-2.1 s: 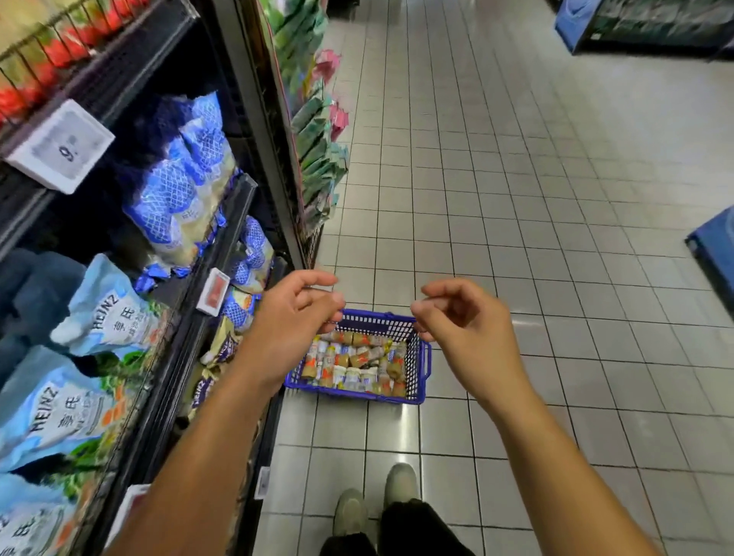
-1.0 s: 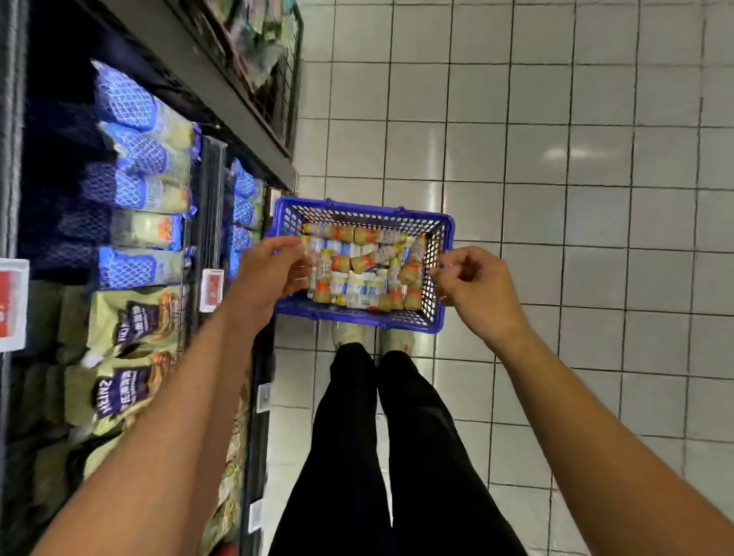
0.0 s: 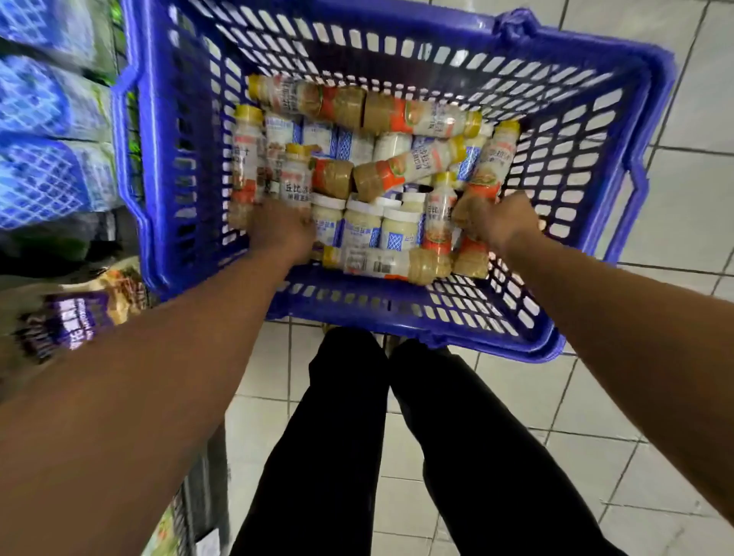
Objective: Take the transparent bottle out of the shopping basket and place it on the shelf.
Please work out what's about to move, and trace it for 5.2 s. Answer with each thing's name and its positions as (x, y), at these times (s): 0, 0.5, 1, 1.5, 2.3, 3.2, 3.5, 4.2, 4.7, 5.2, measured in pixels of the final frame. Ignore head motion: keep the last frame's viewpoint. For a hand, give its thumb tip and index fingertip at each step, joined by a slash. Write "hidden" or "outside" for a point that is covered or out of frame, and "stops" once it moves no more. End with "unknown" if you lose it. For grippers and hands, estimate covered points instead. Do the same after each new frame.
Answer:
clear dressing bottle with yellow cap: (295, 193) (314, 194) (425, 234) hidden hidden hidden hidden hidden hidden hidden
clear dressing bottle with yellow cap: (487, 173) (474, 205) (622, 275) hidden hidden hidden hidden hidden hidden hidden
left hand: (309, 221)/(292, 218) (327, 232)/(320, 229) (473, 277)/(432, 268) unknown
right hand: (473, 194)/(485, 217) (465, 198)/(455, 209) (641, 411)/(557, 312) unknown

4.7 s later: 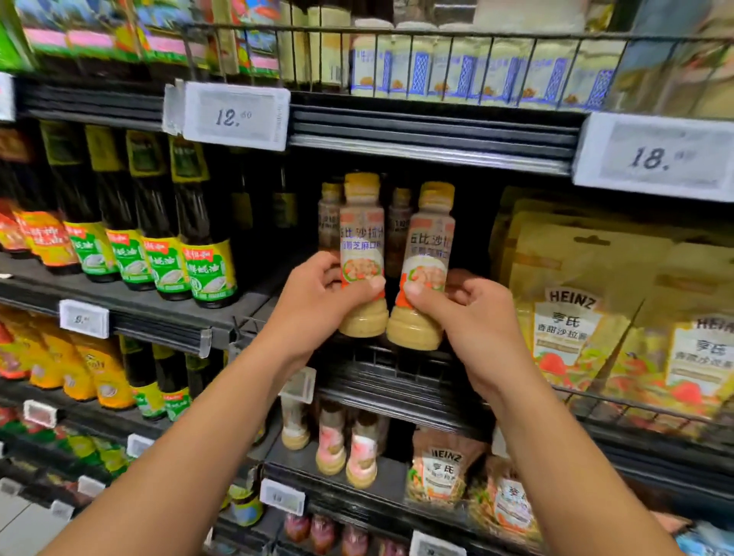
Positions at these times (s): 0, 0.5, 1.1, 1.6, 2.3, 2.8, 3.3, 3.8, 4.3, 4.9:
clear dressing bottle with yellow cap: (362, 254) (372, 267) (381, 270) (389, 247) (395, 240) (394, 237) (391, 239) (391, 239) hidden hidden
clear dressing bottle with yellow cap: (425, 266) (420, 283) (419, 278) (423, 256) (428, 250) (427, 249) (425, 242) (425, 242) hidden hidden
left hand: (381, 284)/(368, 264) (386, 300)/(371, 272) (381, 312)/(358, 280) (388, 272)/(385, 256) (382, 268)/(383, 258) (397, 262)/(385, 266) (442, 266)/(444, 271) (619, 414)/(620, 418) outside unknown
right hand: (405, 290)/(414, 280) (394, 303)/(415, 290) (391, 319)/(422, 312) (403, 290)/(427, 274) (412, 281)/(435, 268) (410, 276)/(432, 269) (424, 292)/(440, 282) (635, 473)/(661, 466) unknown

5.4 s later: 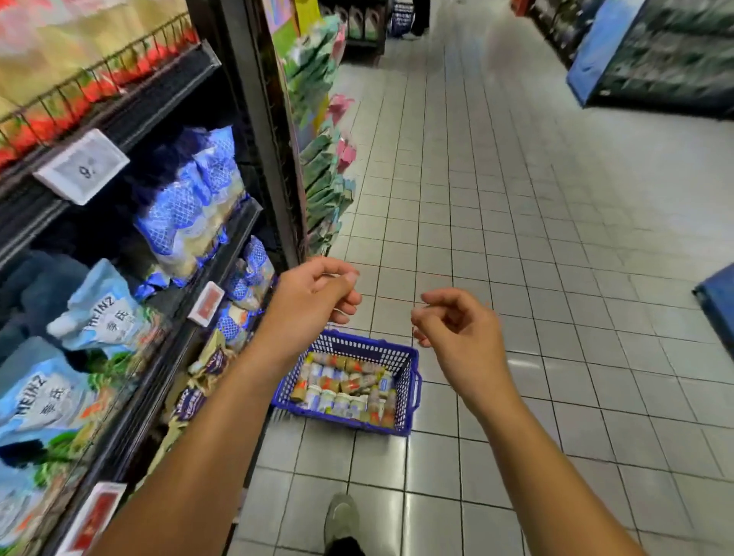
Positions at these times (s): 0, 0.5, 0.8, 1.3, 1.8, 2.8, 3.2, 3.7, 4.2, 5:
clear dressing bottle with yellow cap: hidden (362, 382) (362, 382) (362, 382) (362, 382) (365, 374) (363, 361) (353, 305) (331, 256) (189, 428)
clear dressing bottle with yellow cap: hidden (374, 403) (374, 403) (374, 403) (374, 403) (378, 394) (380, 369) (376, 308) (364, 247) (241, 357)
left hand: (349, 276)/(356, 276) (360, 268)/(365, 269) (368, 274)/(372, 274) (372, 309)/(377, 312) (359, 365)/(358, 366) (366, 384)/(361, 372) (368, 365)/(363, 361) (360, 312)/(355, 302) (348, 269)/(326, 249) (234, 419)/(159, 438)
right hand: (417, 312)/(421, 300) (418, 295)/(420, 287) (425, 291)/(425, 287) (412, 327)/(413, 325) (380, 384)/(382, 385) (372, 392)/(379, 390) (376, 365)/(380, 364) (370, 319)/(376, 306) (360, 261)/(364, 245) (270, 398)/(229, 353)

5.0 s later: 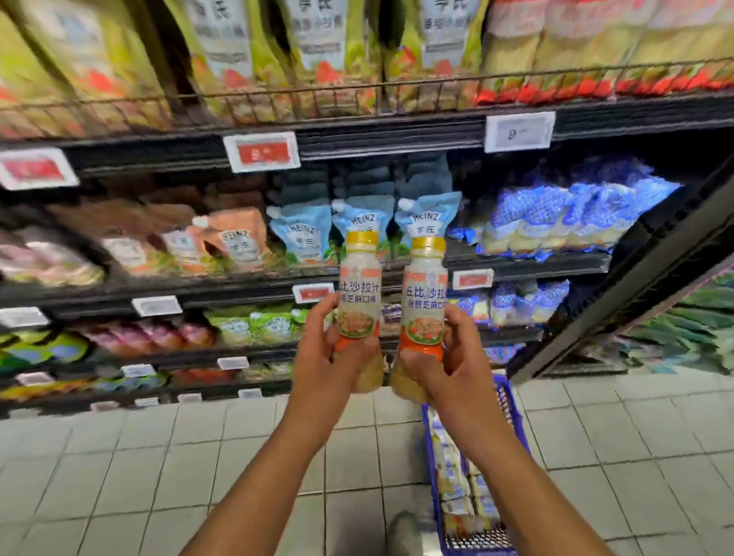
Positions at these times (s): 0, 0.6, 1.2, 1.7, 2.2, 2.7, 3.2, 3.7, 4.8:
clear dressing bottle with yellow cap: (360, 310) outside outside outside outside outside outside outside outside
clear dressing bottle with yellow cap: (422, 319) outside outside outside outside outside outside outside outside
left hand: (376, 339)/(348, 294) outside outside outside outside outside outside outside outside
right hand: (399, 358)/(423, 308) outside outside outside outside outside outside outside outside

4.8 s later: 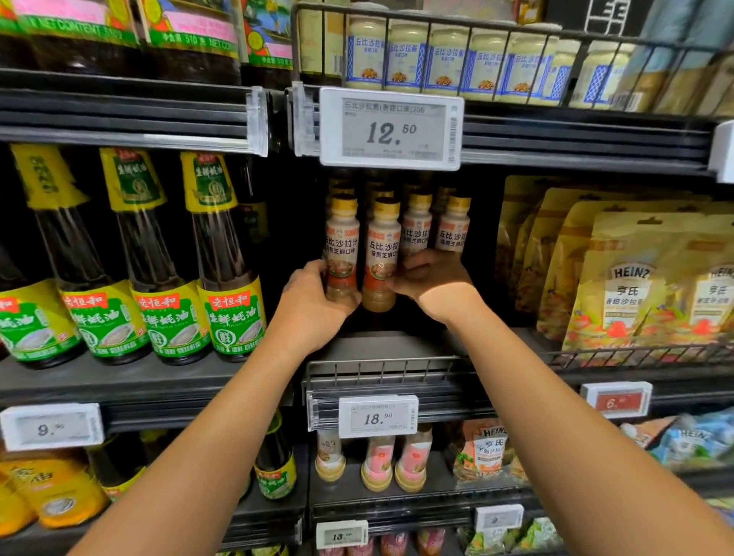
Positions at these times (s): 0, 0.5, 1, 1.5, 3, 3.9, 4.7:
left hand: (363, 292)/(329, 257) (487, 319)/(485, 289) outside outside outside outside outside
right hand: (382, 284)/(396, 279) (503, 329)/(515, 314) outside outside outside outside outside

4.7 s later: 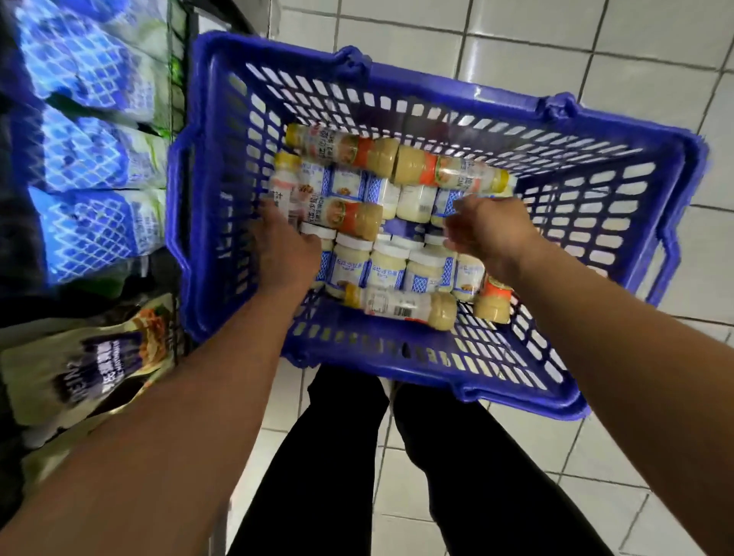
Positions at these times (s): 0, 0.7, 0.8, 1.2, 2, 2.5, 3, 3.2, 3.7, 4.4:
clear dressing bottle with yellow cap: (283, 197) (306, 201) (318, 204) (403, 226) hidden hidden hidden hidden hidden hidden
clear dressing bottle with yellow cap: (451, 172) (463, 183) (472, 195) (525, 236) hidden hidden hidden hidden hidden hidden
left hand: (307, 232)/(265, 199) (321, 219)/(295, 204) (335, 225)/(311, 209) (419, 236)/(409, 226) unknown
right hand: (456, 206)/(453, 211) (447, 169)/(440, 181) (455, 182)/(446, 194) (502, 236)/(491, 231) unknown

